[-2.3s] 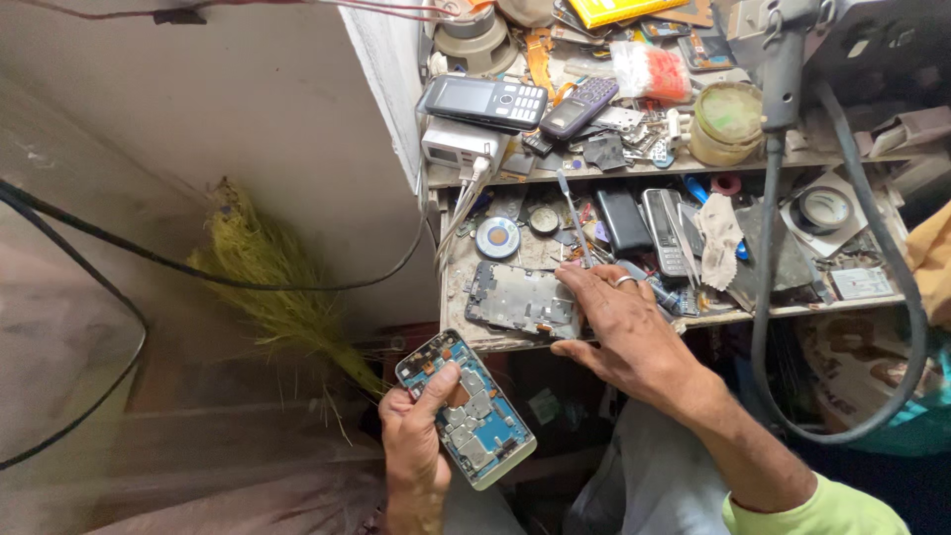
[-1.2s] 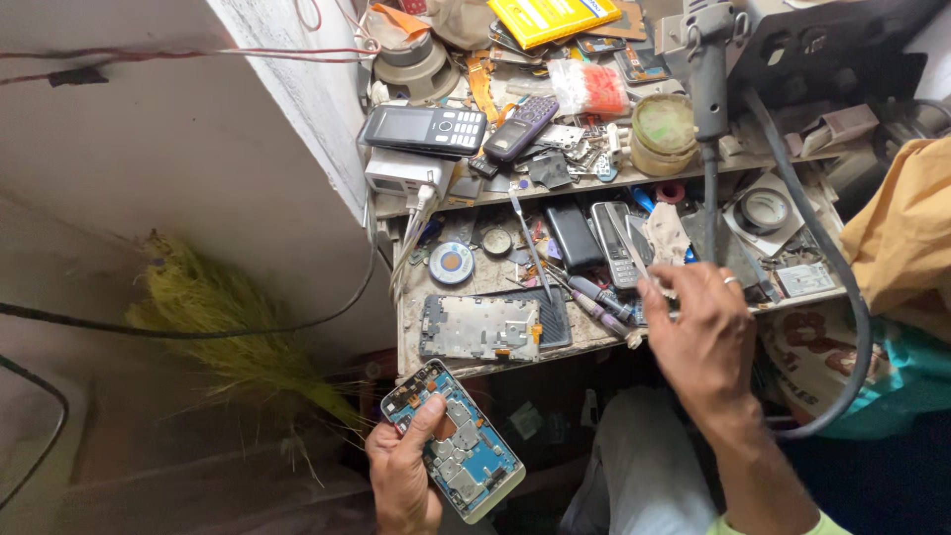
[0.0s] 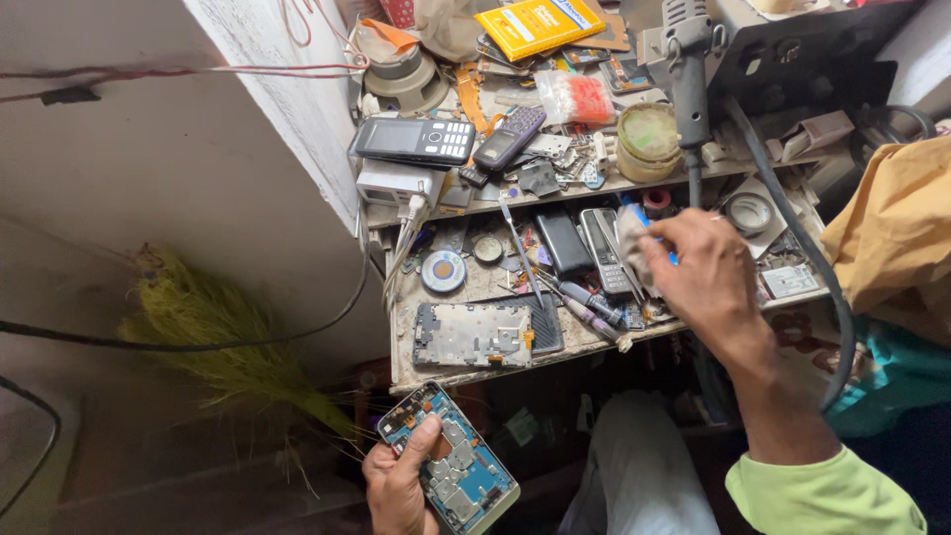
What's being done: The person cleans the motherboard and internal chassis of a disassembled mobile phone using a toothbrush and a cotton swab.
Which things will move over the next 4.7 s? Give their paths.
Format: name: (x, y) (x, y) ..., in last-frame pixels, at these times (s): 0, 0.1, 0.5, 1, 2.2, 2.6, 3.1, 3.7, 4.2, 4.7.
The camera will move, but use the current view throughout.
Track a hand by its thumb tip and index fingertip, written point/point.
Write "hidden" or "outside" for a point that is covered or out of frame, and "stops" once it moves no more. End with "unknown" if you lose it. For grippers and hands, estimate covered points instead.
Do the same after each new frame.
opened smartphone with blue motherboard: (449, 459) (448, 459) (455, 462) (474, 472) (471, 513) (471, 519) (468, 526) (468, 526) outside outside
blue and white toothbrush: (645, 224) (645, 224) (642, 226) (699, 221) (513, 502) (518, 493) (519, 498) (523, 493) (517, 457) (506, 456)
small beige rag: (633, 232) (611, 251) (634, 262) stops
left hand: (431, 422)/(434, 415) (432, 422)/(435, 413) (439, 425)/(441, 414) (454, 431)/(459, 427) (453, 480)/(458, 477) (453, 485)/(461, 477) (453, 488)/(459, 478) (455, 487)/(462, 479) (460, 494)/(469, 479) (469, 496)/(474, 472)
right hand: (643, 242)/(654, 231) (643, 251)/(631, 231) (653, 237)/(650, 205) (726, 242)/(730, 233) outside/(527, 490) (573, 514)/(535, 478) (569, 518)/(537, 481) (584, 510)/(539, 476) (579, 450)/(538, 431) (582, 441)/(529, 430)

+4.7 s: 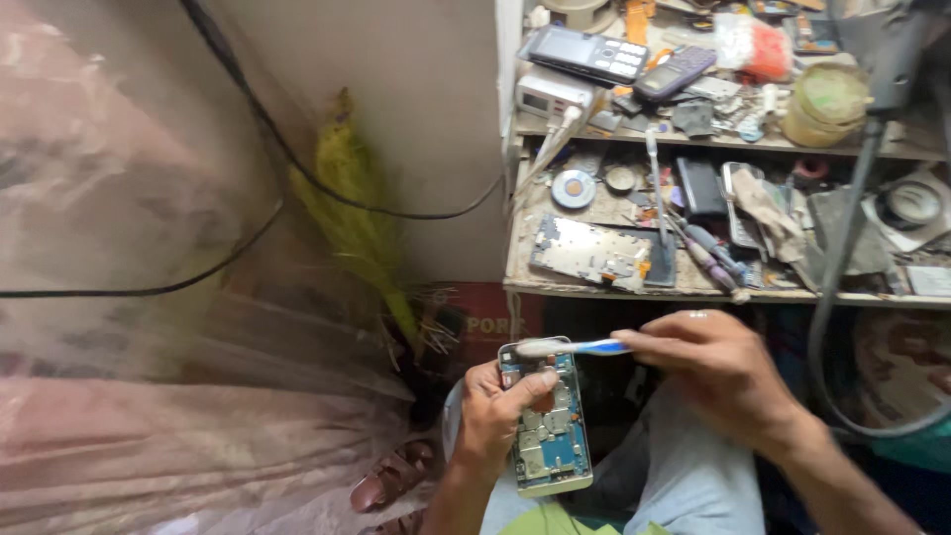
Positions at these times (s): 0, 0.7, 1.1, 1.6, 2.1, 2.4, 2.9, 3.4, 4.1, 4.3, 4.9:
opened smartphone with blue motherboard: (545, 416) (539, 399) (542, 382) (543, 379) (548, 391) (537, 384) (540, 388) (542, 393) (576, 386) (589, 384) (555, 378)
blue and white toothbrush: (600, 346) (633, 339) (604, 347) (604, 351) (617, 346) (651, 329) (606, 359) (617, 350) (725, 351) (743, 362) (614, 354)
left hand: (549, 378)/(557, 361) (538, 356)/(546, 352) (539, 344)/(542, 352) (537, 342)/(543, 344) (542, 351)/(546, 353) (533, 346)/(539, 341) (537, 348)/(541, 352) (542, 354)/(545, 355) (563, 420)/(566, 409) (562, 388)/(567, 382) (554, 337)/(558, 345)
right hand: (668, 362)/(624, 333) (691, 361)/(653, 327) (658, 388)/(624, 342) (656, 396)/(621, 347) (682, 386)/(635, 338) (709, 377)/(679, 327) (652, 394)/(622, 351) (682, 388)/(637, 341) (746, 397)/(737, 368) (754, 403)/(743, 377) (661, 388)/(627, 334)

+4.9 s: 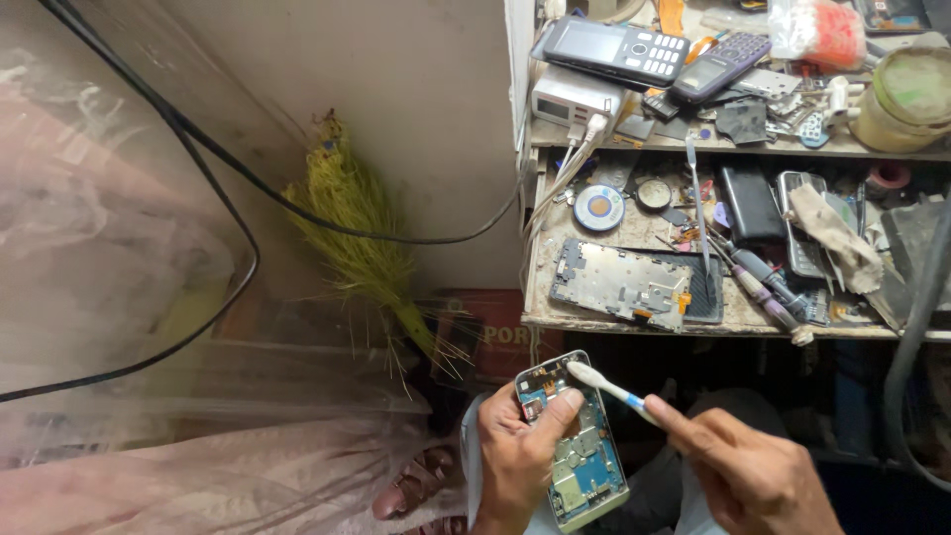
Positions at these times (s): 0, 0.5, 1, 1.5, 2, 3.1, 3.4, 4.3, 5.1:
opened smartphone with blue motherboard: (572, 441) (577, 444) (574, 451) (571, 449) (571, 449) (566, 458) stops
blue and white toothbrush: (639, 404) (625, 415) (632, 410) (639, 408) (633, 410) (635, 413) (648, 416) (641, 419) (680, 405)
right hand: (694, 445)/(655, 385) (679, 475)/(638, 405) (673, 470)/(644, 407) (691, 472)/(660, 404) (685, 470)/(647, 407) (692, 467)/(651, 404) (697, 467)/(657, 404) (700, 470)/(664, 413) (745, 463)/(700, 394)

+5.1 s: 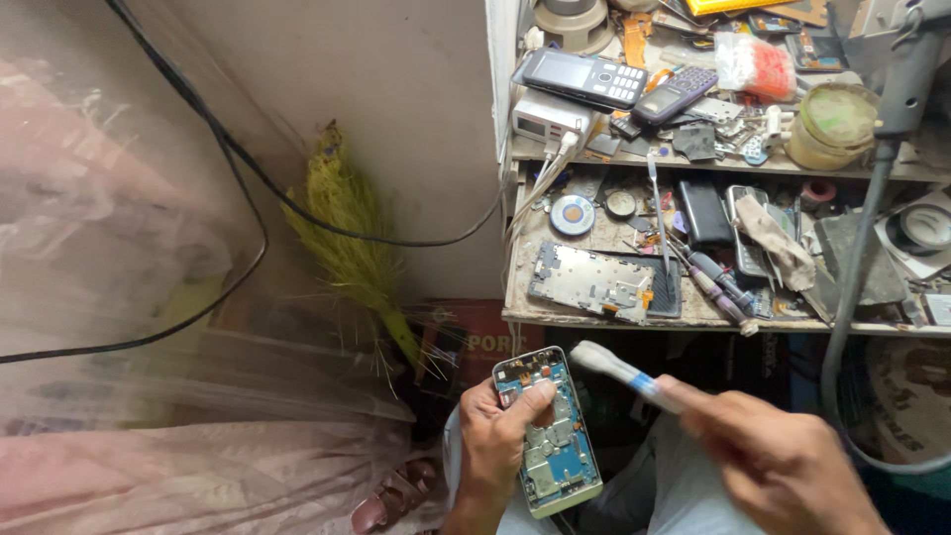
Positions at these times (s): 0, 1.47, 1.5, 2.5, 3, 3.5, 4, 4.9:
opened smartphone with blue motherboard: (547, 431) (552, 481) (551, 482) (546, 495) (550, 490) (570, 476) (568, 464) (561, 468)
blue and white toothbrush: (652, 388) (703, 438) (699, 437) (644, 450) (656, 449) (673, 431) (688, 416) (670, 397)
left hand: (545, 385)/(549, 382) (571, 449)/(570, 456) (571, 451)/(571, 458) (559, 456)/(563, 463) (563, 452)/(565, 461) (582, 431)/(581, 438) (578, 421)/(575, 428) (570, 424)/(571, 429)
right hand: (711, 441)/(670, 377) (728, 461)/(701, 421) (731, 463)/(697, 419) (702, 478)/(636, 427) (708, 479)/(649, 427) (724, 471)/(669, 409) (743, 464)/(690, 393) (727, 444)/(674, 380)

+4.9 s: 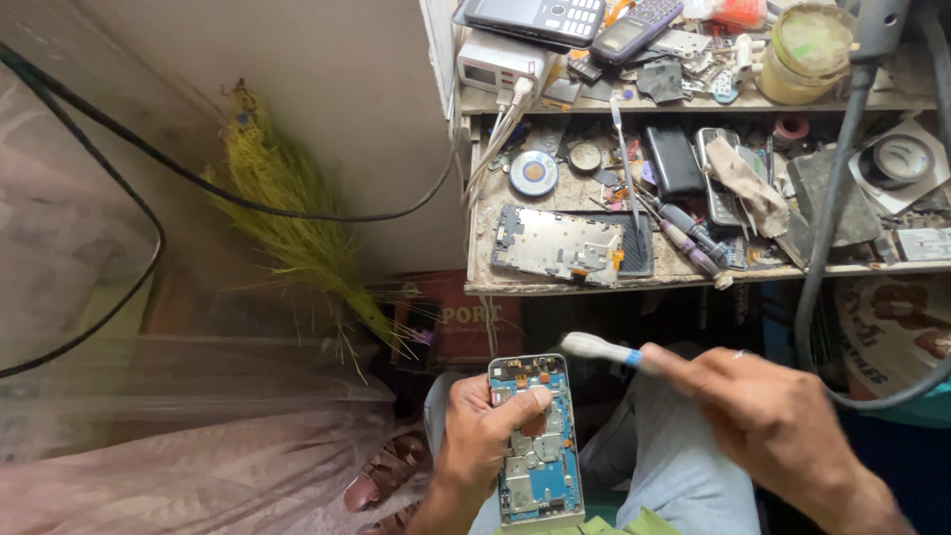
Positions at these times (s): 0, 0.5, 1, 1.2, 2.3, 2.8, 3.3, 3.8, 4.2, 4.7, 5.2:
opened smartphone with blue motherboard: (535, 441) (536, 448) (534, 449) (535, 449) (471, 466) (471, 461) (477, 444) (479, 432) stops
blue and white toothbrush: (642, 360) (663, 363) (643, 363) (623, 378) (581, 415) (515, 410) (511, 414) (523, 402) (536, 395) (519, 400) (527, 385)
left hand: (542, 397)/(543, 401) (539, 403)/(541, 409) (539, 405)/(540, 414) (538, 404)/(539, 413) (456, 434)/(462, 435) (460, 426)/(465, 439) (465, 412)/(473, 430) (465, 404)/(471, 416) (466, 403)/(469, 413) (465, 401)/(474, 404) (469, 396)/(476, 400)
right hand: (700, 401)/(645, 343) (728, 409)/(672, 346) (693, 400)/(642, 347) (678, 404)/(626, 356) (596, 429)/(582, 418) (554, 449)/(515, 398) (548, 454)/(519, 405) (560, 444)/(528, 391) (562, 433)/(544, 387) (563, 429)/(532, 384) (558, 424)/(531, 379)

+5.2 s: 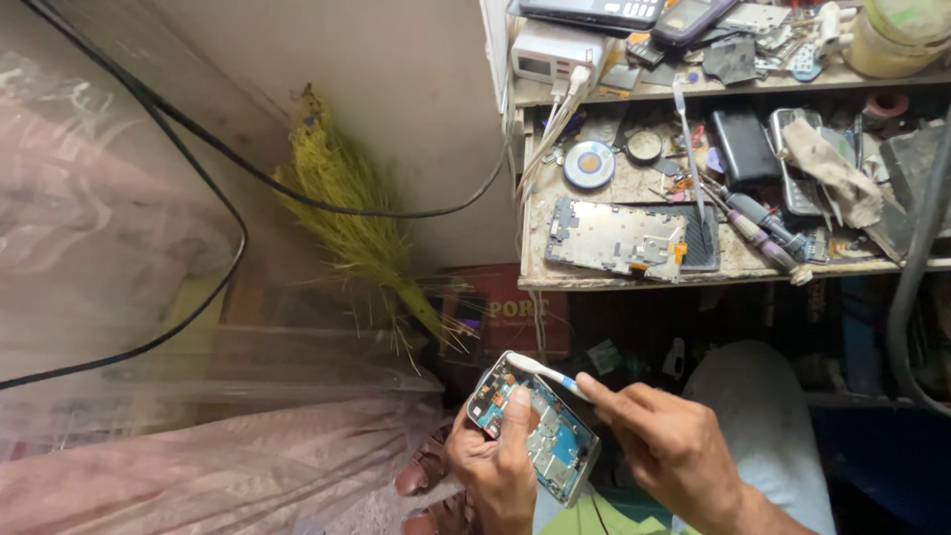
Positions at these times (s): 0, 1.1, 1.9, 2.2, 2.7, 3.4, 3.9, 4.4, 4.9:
opened smartphone with blue motherboard: (532, 429) (537, 429) (564, 468) (566, 469) (562, 462) (553, 463) (557, 463) (545, 455) hidden
blue and white toothbrush: (575, 386) (577, 395) (668, 407) (665, 406) (626, 411) (646, 393) (630, 401) (682, 393) (847, 372)
left hand: (516, 395)/(522, 400) (523, 392)/(527, 383) (560, 424)/(568, 430) (562, 425)/(570, 431) (560, 424)/(565, 431) (550, 420)/(554, 430) (552, 419)/(558, 429) (546, 427)/(553, 425) (629, 469)/(643, 455)
right hand: (607, 427)/(580, 380) (617, 427)/(591, 378) (683, 429)/(666, 397) (680, 428)/(666, 396) (674, 431)/(631, 395) (682, 426)/(652, 378) (678, 430)/(627, 389) (708, 422)/(688, 384) (861, 402)/(856, 369)

